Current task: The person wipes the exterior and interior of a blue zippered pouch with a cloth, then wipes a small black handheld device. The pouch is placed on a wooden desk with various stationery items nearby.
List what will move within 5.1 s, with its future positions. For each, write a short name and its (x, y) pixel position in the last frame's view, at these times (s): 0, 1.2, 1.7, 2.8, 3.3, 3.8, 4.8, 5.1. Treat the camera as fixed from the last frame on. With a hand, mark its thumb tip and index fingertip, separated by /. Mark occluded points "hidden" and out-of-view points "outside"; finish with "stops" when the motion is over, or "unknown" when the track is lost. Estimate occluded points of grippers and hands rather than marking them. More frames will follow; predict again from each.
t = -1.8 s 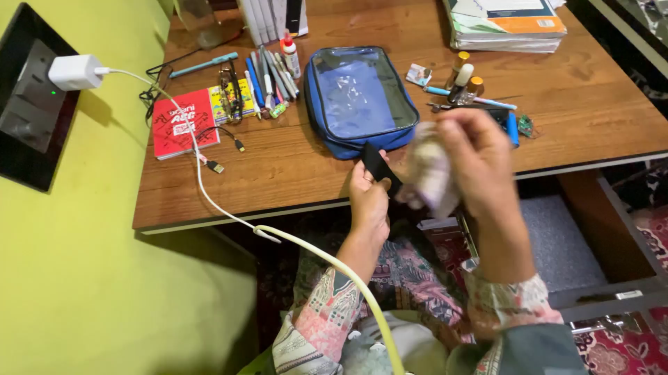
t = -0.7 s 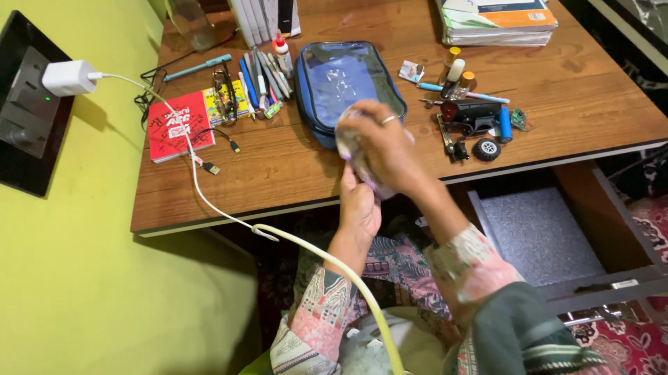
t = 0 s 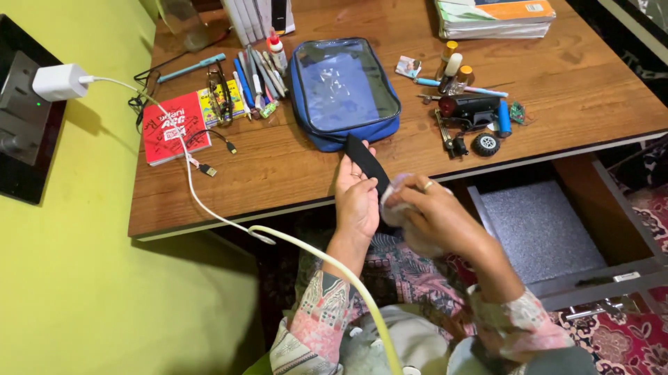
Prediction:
blue zippered pouch with black strap: (343, 92) (344, 94) (347, 96) (355, 99) (357, 103) (357, 102) (346, 106) (345, 106)
pale purple cleaning cloth: (407, 214) (407, 221) (402, 222) (401, 228) (395, 215) (381, 176) (395, 166) (391, 170)
left hand: (375, 184)/(358, 142) (362, 172)/(358, 169) (367, 166)/(378, 167) (372, 185)/(362, 165) (356, 168)/(364, 167) (377, 172)/(387, 159) (354, 171)/(356, 167) (373, 183)/(355, 162)
right hand: (405, 210)/(391, 204) (386, 192)/(391, 183) (378, 193)/(377, 183) (388, 178)/(386, 178) (406, 170)/(400, 172) (386, 179)/(388, 166) (400, 146)/(403, 142) (394, 151)/(396, 146)

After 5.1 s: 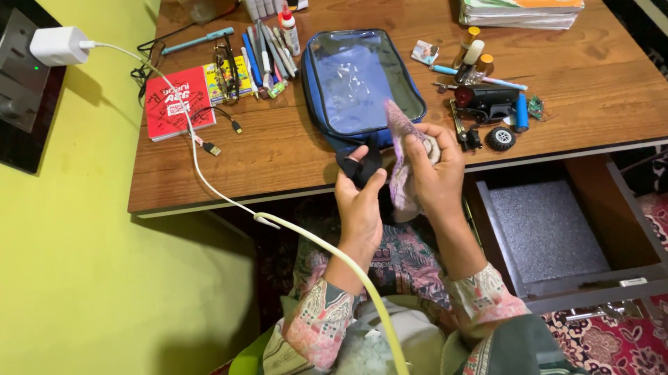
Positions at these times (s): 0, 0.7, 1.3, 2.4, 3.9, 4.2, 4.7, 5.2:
blue zippered pouch with black strap: (361, 89) (360, 77) (363, 77) (367, 75) (362, 77) (365, 76) (368, 78) (368, 69)
pale purple cleaning cloth: (405, 158) (377, 160) (393, 162) (352, 154) (363, 198) (359, 184) (382, 217) (427, 113)
left hand: (385, 171)/(367, 148) (371, 174)/(359, 143) (374, 179)/(358, 137) (347, 152)/(352, 136) (329, 151)/(340, 133) (328, 152)/(341, 137) (341, 133)/(325, 121) (362, 111)/(332, 108)
right hand: (409, 139)/(412, 133) (366, 140)/(365, 123) (369, 149)/(361, 134) (355, 154)/(352, 138) (355, 186)/(353, 170) (351, 185)/(352, 156) (359, 208)/(361, 202) (416, 79)/(422, 56)

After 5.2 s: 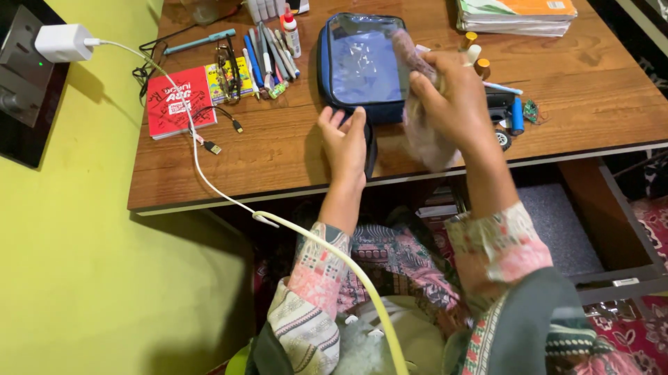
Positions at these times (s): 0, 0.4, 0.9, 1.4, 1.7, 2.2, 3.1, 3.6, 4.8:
blue zippered pouch with black strap: (365, 68) (368, 67) (381, 77) (379, 77) (374, 78) (372, 76) (376, 80) (388, 94) (379, 92)
pale purple cleaning cloth: (424, 109) (416, 116) (403, 128) (393, 132) (394, 131) (382, 128) (379, 128) (400, 144) (384, 123)
left hand: (360, 109)/(330, 106) (385, 136)/(328, 108) (378, 126)/(356, 105) (362, 134)/(354, 117) (361, 134)/(351, 118) (365, 134)/(352, 115) (365, 131)/(346, 107) (343, 124)/(345, 120) (349, 141)/(350, 125)
right hand: (413, 76)/(419, 55) (395, 112)/(390, 99) (398, 125)/(390, 113) (375, 129)/(376, 122) (378, 130)/(379, 123) (350, 122)/(352, 115) (338, 117)/(342, 109) (383, 143)/(386, 137) (334, 105)/(344, 99)

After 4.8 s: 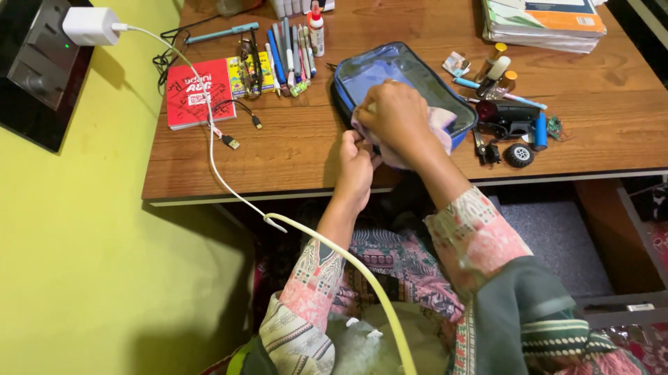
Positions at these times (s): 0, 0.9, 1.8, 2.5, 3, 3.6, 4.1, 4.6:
blue zippered pouch with black strap: (403, 101) (410, 116) (414, 131) (419, 138) (420, 140) (403, 154) (408, 170) (407, 169)
pale purple cleaning cloth: (407, 133) (405, 150) (400, 152) (366, 143) (368, 125) (410, 110) (407, 124) (451, 127)
left hand: (368, 148)/(371, 131) (383, 164)/(383, 144) (345, 148)/(333, 126) (327, 139)/(329, 121) (351, 141)/(338, 115) (346, 136)/(334, 128) (352, 139)/(346, 128) (346, 136)/(344, 121)
right hand: (358, 111)/(369, 106) (365, 132)/(368, 128) (350, 140)/(351, 131) (331, 127)/(335, 114) (349, 125)/(336, 116) (394, 72)/(397, 63) (349, 129)/(337, 114) (433, 119)/(436, 109)

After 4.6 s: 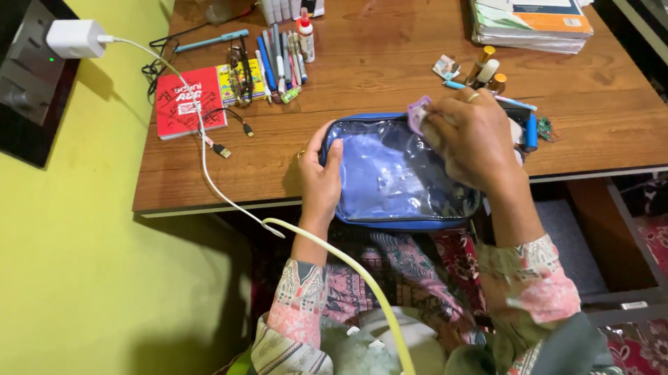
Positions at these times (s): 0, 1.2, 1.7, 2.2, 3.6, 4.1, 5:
blue zippered pouch with black strap: (402, 172) (401, 173) (399, 151) (401, 119) (392, 114) (376, 118) (372, 122)
pale purple cleaning cloth: (444, 130) (442, 135) (506, 152) (482, 164) (416, 180) (437, 169) (434, 175)
left hand: (340, 141)/(338, 125) (343, 144)/(338, 128) (338, 128)/(332, 110) (343, 167)/(345, 161) (387, 173)/(369, 159) (391, 165)/(384, 152) (400, 169)/(388, 152)
right hand: (426, 122)/(429, 112) (411, 130)/(408, 115) (491, 122)/(490, 97) (476, 130)/(480, 122) (395, 155)/(389, 150) (423, 143)/(419, 138) (412, 151)/(409, 146)

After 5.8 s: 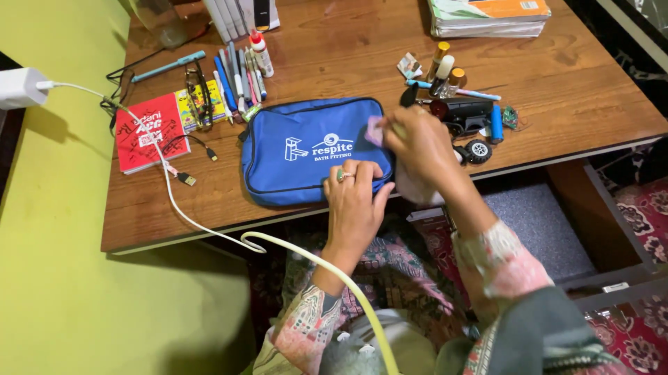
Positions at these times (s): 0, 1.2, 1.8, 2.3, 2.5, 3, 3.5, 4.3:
blue zippered pouch with black strap: (316, 149) (329, 150) (343, 132) (333, 133) (333, 132) (331, 132) (332, 133) (293, 163)
pale purple cleaning cloth: (402, 161) (426, 164) (421, 191) (398, 176) (405, 149) (403, 158) (399, 185) (400, 185)
left hand: (393, 184)/(379, 173) (371, 208)/(362, 198) (385, 199)/(376, 180) (379, 189)/(369, 186) (377, 187)/(369, 187) (379, 184)/(368, 177) (377, 187)/(367, 180) (375, 188)/(366, 162)
right hand: (385, 130)/(387, 122) (394, 137)/(406, 129) (400, 153)/(402, 144) (374, 143)/(386, 138) (375, 112)/(389, 110) (374, 124)/(389, 122) (372, 150)/(384, 145) (383, 147)/(384, 141)

